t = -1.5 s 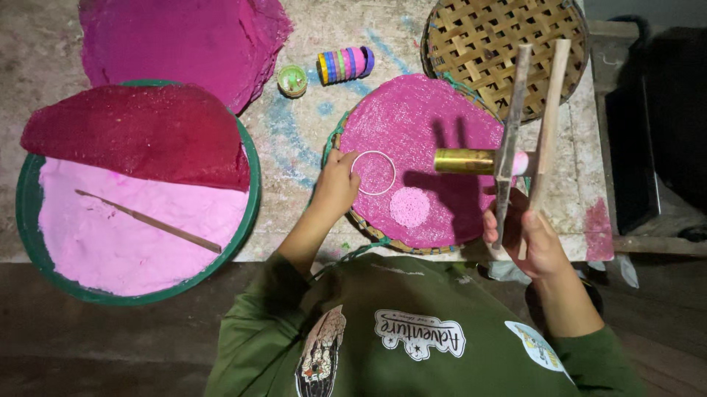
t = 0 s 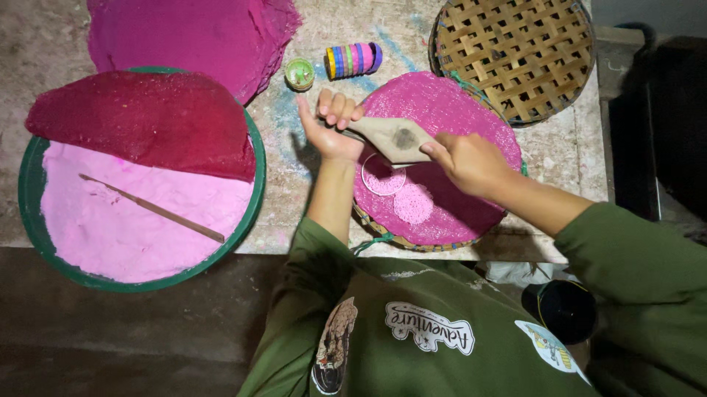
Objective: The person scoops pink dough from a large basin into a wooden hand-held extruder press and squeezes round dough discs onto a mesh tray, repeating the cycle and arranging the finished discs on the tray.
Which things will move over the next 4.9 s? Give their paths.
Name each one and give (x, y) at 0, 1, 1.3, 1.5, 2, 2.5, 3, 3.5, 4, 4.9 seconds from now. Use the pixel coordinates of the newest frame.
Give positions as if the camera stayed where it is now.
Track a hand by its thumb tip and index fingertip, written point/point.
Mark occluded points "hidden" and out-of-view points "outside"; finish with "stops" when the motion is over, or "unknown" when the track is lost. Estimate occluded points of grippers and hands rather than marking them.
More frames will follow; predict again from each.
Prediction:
wooden press handle with brass barrel: (389, 158) (394, 271) (303, 198) (333, 210) (302, 180) (312, 170) (132, 223) (107, 256) (108, 270) (269, 185)
wooden press handle with white plunger: (400, 139) (465, 296) (486, 292) (462, 196) (329, 110) (319, 108) (75, 150) (16, 226) (4, 260) (319, 124)
flat wooden spatula: (155, 210) (155, 210) (155, 210) (155, 210) (155, 210) (155, 210) (155, 210) (131, 159) (151, 201) (163, 192)
pink dough disc: (413, 204) (413, 204) (410, 203) (408, 203) (404, 202) (385, 165) (127, 205) (99, 247) (100, 264) (278, 175)
left hand: (292, 90)/(322, 109) (435, 295)/(453, 285) (343, 224)/(341, 202) (339, 245)/(363, 226) (334, 187)/(330, 177) (342, 156)/(309, 134) (154, 186)/(109, 187) (108, 210)/(95, 204) (104, 212)/(91, 208) (286, 182)/(277, 165)
right hand: (424, 145)/(437, 152) (512, 314)/(493, 239) (532, 297)/(562, 257) (527, 149)/(511, 145) (393, 220)/(418, 177) (408, 173)/(403, 160) (223, 151)/(191, 133) (166, 149)/(167, 142) (177, 203)/(151, 196) (315, 184)/(296, 172)

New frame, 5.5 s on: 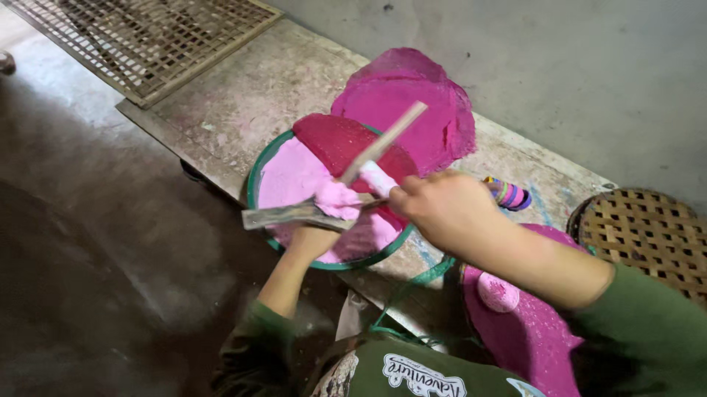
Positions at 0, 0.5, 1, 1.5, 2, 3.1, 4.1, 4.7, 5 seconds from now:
wooden press handle with brass barrel: (326, 213) (311, 210) (303, 216) (325, 212) (300, 197) (439, 263) (526, 318) (507, 303) (507, 290)
wooden press handle with white plunger: (362, 163) (342, 162) (332, 166) (356, 167) (318, 135) (580, 246) (583, 310) (543, 298) (550, 292)
flat wooden spatula: (373, 203) (355, 191) (362, 191) (358, 203) (355, 213) (350, 224) stops
left hand: (352, 210)/(352, 200) (329, 213)/(323, 182) (324, 209)/(321, 191) (335, 207)/(330, 183) (325, 186)/(307, 157) (469, 289)/(479, 262) (490, 207)/(541, 203) (478, 209)/(490, 217) (490, 197)/(520, 205)
right hand: (409, 214)/(398, 201) (412, 192)/(402, 186) (408, 197)/(393, 184) (360, 209)/(358, 203) (365, 232)/(349, 203) (608, 241)/(623, 172) (603, 359)/(553, 365) (563, 329)/(544, 369) (566, 323)/(545, 354)

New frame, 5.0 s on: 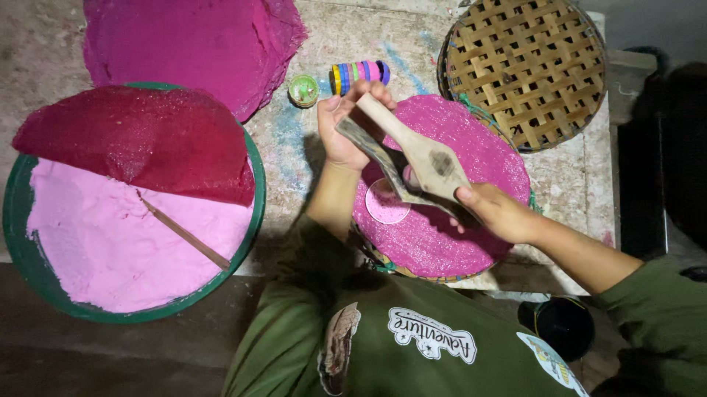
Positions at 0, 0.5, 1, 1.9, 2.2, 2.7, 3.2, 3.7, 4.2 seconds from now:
wooden press handle with brass barrel: (400, 185) (428, 159) (519, 182) (544, 211) (532, 203) (459, 201) (396, 202) (404, 196) (386, 197)
wooden press handle with white plunger: (437, 168) (476, 166) (574, 208) (591, 244) (583, 238) (506, 209) (420, 174) (428, 177) (402, 176)
white plastic ring mold: (388, 201) (388, 201) (387, 199) (383, 163) (382, 184) (394, 203) stops
left hand: (340, 94)/(374, 88) (362, 203)/(360, 167) (391, 224)/(379, 164) (359, 206)/(337, 171) (378, 209)/(383, 203) (404, 199)/(390, 150) (319, 127)/(334, 132) (335, 128)/(346, 136) (312, 121)/(326, 133)
right hand: (461, 189)/(456, 219) (492, 196)/(456, 210) (568, 252)/(499, 210) (590, 284)/(525, 234) (579, 277)/(513, 231) (526, 245)/(474, 244) (451, 191)/(460, 221) (451, 194)/(461, 209) (425, 195)/(432, 209)

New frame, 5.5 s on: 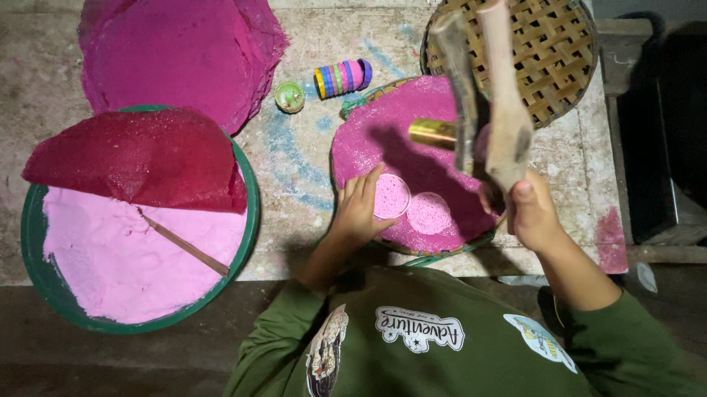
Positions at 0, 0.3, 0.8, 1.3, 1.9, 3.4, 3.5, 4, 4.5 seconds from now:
wooden press handle with brass barrel: (464, 135) (503, 137) (489, 133) (391, 163) (383, 153) (396, 334) (363, 325) (194, 249) (83, 275)
wooden press handle with white plunger: (509, 138) (549, 140) (530, 137) (403, 136) (385, 131) (433, 345) (422, 341) (136, 207) (20, 240)
white plastic ring mold: (388, 195) (388, 185) (373, 156) stops
flat wooden spatula: (183, 241) (183, 241) (183, 241) (183, 241) (183, 241) (183, 241) (183, 241) (191, 201) (197, 170)
left hand: (396, 223)/(378, 164) (396, 213)/(372, 151) (360, 162)/(359, 127) (286, 95)/(324, 99) (287, 103)/(312, 113) (394, 337)/(397, 317) (358, 327)/(366, 302) (211, 265)/(228, 254) (94, 248)/(60, 255)
right hand: (528, 185)/(484, 181) (561, 186)/(508, 174) (546, 180)/(499, 181) (435, 140)/(440, 177) (412, 134)/(435, 151) (461, 355)/(465, 298) (455, 344)/(457, 295) (154, 155)/(94, 161) (215, 166)/(225, 161)

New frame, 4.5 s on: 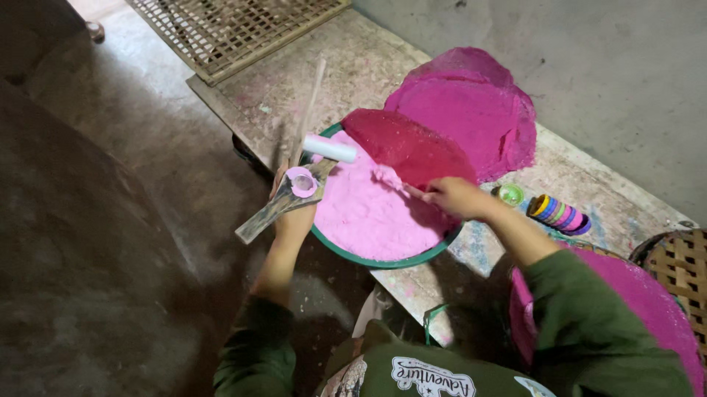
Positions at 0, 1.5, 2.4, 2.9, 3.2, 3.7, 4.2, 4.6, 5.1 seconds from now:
wooden press handle with brass barrel: (300, 187) (393, 185) (318, 167) (508, 295) (548, 325) (591, 276) (566, 304) (557, 294) (557, 291)
wooden press handle with white plunger: (303, 143) (399, 124) (330, 108) outside outside (681, 327) (612, 307) (596, 298) (601, 299)
flat wooden spatula: (411, 190) (437, 208) (409, 186) (377, 206) stops
left hand: (322, 179)/(304, 167) (414, 193)/(387, 157) (343, 177)/(342, 166) (534, 329)/(537, 293) (576, 352)/(578, 329) (626, 326)/(651, 291) (544, 201)/(557, 214) (534, 197)/(543, 210) (525, 232)/(529, 262)
right hand: (421, 197)/(423, 199) (451, 229)/(443, 202) (432, 208)/(420, 178) outside outside outside/(660, 336) (637, 339)/(602, 370) (614, 326)/(598, 365) (624, 330)/(591, 345)

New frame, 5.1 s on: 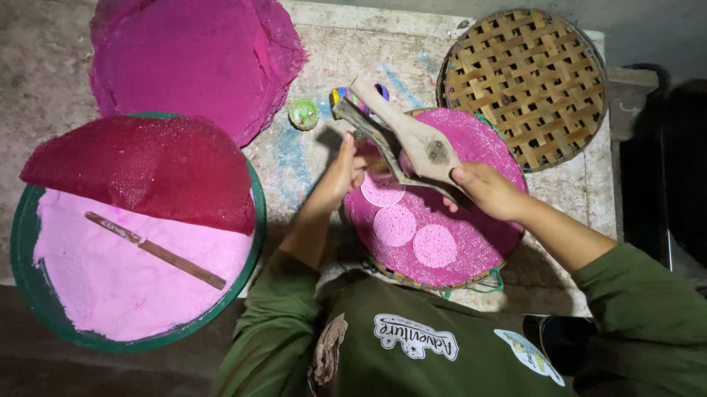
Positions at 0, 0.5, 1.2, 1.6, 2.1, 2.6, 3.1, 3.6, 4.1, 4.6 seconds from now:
wooden press handle with brass barrel: (398, 168) (450, 147) (498, 179) (509, 192) (524, 197) (543, 216) (528, 201) (596, 214) (591, 223) (575, 231)
wooden press handle with white plunger: (431, 151) (497, 156) (541, 206) (554, 218) (570, 223) (591, 245) (580, 233) (639, 242) (640, 245) (615, 248)
white plastic ring mold: (382, 186) (383, 184) (382, 184) (379, 183) (381, 180) (410, 146) stops
bamboo tray with pink mesh: (435, 198) (435, 198) (435, 198) (435, 198) (435, 198) (431, 201) (423, 213) (354, 184) (461, 107) (413, 199)
left hand: (347, 128)/(371, 148) (365, 200)/(383, 172) (375, 181)/(377, 167) (359, 198)/(377, 162) (375, 206)/(385, 145) (371, 135)/(374, 114) (353, 224)/(357, 208) (278, 227)/(283, 204) (366, 198)/(364, 167) (393, 259)/(374, 240)
right hand: (455, 169)/(444, 191) (510, 189)/(463, 183) (552, 243)/(494, 203) (558, 260)/(503, 210) (566, 266)/(511, 225) (588, 285)/(527, 231) (578, 275)/(517, 222) (595, 270)/(570, 234) (593, 268)/(554, 237) (591, 275)/(548, 251)

